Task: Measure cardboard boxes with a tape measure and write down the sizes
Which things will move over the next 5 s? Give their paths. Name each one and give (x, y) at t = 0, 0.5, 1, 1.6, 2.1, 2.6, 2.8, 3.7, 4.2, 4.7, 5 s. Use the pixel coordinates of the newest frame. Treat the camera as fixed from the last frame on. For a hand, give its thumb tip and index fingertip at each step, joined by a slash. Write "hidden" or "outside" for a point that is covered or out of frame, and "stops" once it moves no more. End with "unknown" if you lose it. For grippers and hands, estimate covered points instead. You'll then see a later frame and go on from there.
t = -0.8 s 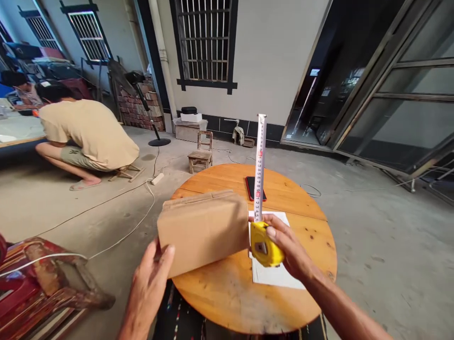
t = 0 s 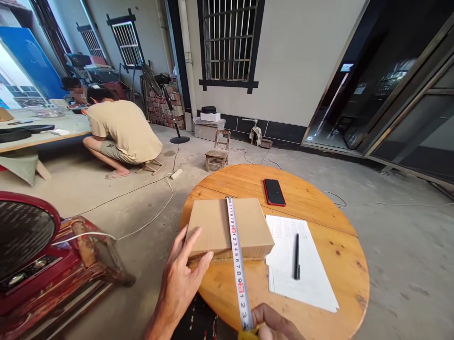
brown cardboard box: (228, 228) (227, 227) (230, 227) (215, 207) stops
yellow tape measure: (270, 290) (258, 321) (259, 307) outside outside (223, 251) (207, 221) (210, 196) stops
black pen: (297, 256) (297, 256) (297, 256) (297, 256) (297, 256) (297, 256) (297, 256) (358, 246) (347, 257) (318, 244) (315, 244)
left hand: (205, 250)/(199, 230) (206, 249)/(200, 230) (207, 248)/(200, 229) (193, 249)/(183, 224) (201, 262)/(193, 254) (209, 268)/(204, 247) (212, 260)/(208, 235) (273, 265)/(283, 264) (290, 266)/(294, 256) stops

